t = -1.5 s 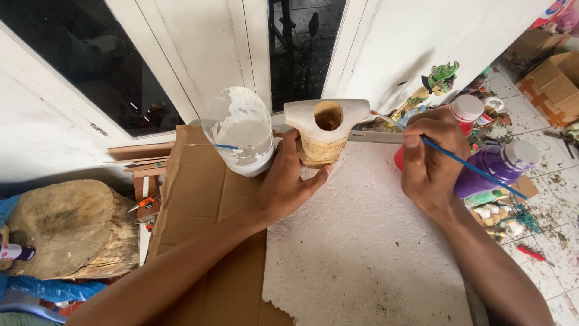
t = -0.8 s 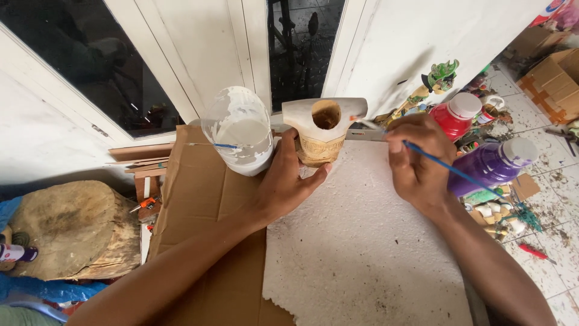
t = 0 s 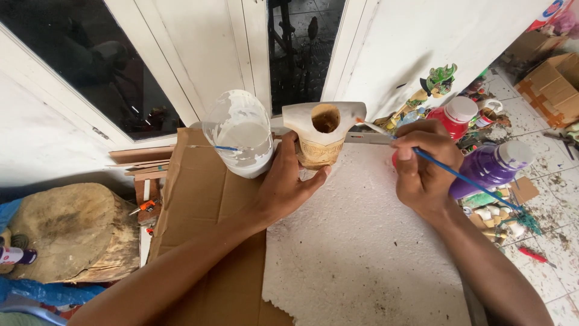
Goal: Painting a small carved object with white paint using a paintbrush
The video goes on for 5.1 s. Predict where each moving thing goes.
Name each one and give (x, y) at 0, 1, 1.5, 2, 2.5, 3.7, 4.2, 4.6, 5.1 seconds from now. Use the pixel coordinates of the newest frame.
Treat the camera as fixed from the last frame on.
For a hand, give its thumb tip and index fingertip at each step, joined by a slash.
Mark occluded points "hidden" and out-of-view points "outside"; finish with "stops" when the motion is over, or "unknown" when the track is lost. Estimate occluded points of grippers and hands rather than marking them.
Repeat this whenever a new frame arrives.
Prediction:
carved wooden piece with white top: (323, 134) (323, 133) (322, 132) (324, 142) (361, 188) (352, 200) stops
blue-handled paintbrush: (438, 164) (426, 157) (434, 150) (451, 133) (396, 94) (247, 73) (249, 88) stops
left hand: (329, 168)/(305, 133) (332, 167)/(307, 131) (331, 168)/(306, 131) (333, 177)/(317, 144) (334, 225)/(341, 177) (330, 243)/(347, 202) stops
right hand: (407, 142)/(398, 143) (395, 138)/(390, 139) (406, 132)/(401, 132) (443, 128)/(432, 119) (387, 98)/(373, 93) (246, 93)/(242, 89) (248, 97)/(242, 97) (247, 98)/(244, 99) (241, 99)/(245, 99)

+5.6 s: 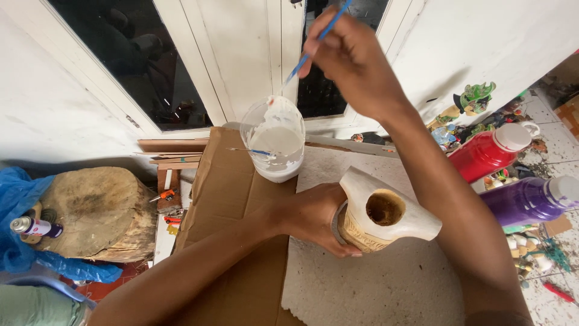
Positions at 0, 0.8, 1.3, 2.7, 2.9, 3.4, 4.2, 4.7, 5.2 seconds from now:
carved wooden piece with white top: (384, 212) (363, 169) (362, 160) stops
blue-handled paintbrush: (314, 47) outside (487, 205) (475, 204) (466, 213) (469, 206) (481, 203) (478, 209) (484, 200)
left hand: (355, 255)/(375, 221) (363, 212)/(360, 180) (363, 200)/(354, 166) (365, 198)/(351, 161) stops
right hand: (308, 44)/(310, 48) (570, 73)/outside (460, 188)/(472, 186) (442, 175)/(442, 178) (433, 185)/(434, 188) (437, 176)/(436, 180) (452, 174)/(451, 174) (447, 182)/(447, 181) (458, 172)/(459, 172)

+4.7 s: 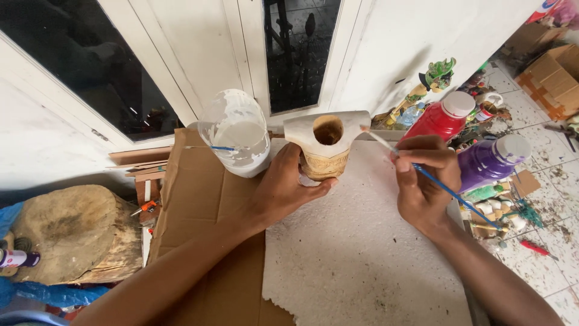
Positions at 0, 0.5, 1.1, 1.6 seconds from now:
right hand: (401, 157)/(402, 156) (410, 146)/(411, 146) (403, 147)/(403, 149) (397, 152)/(399, 154)

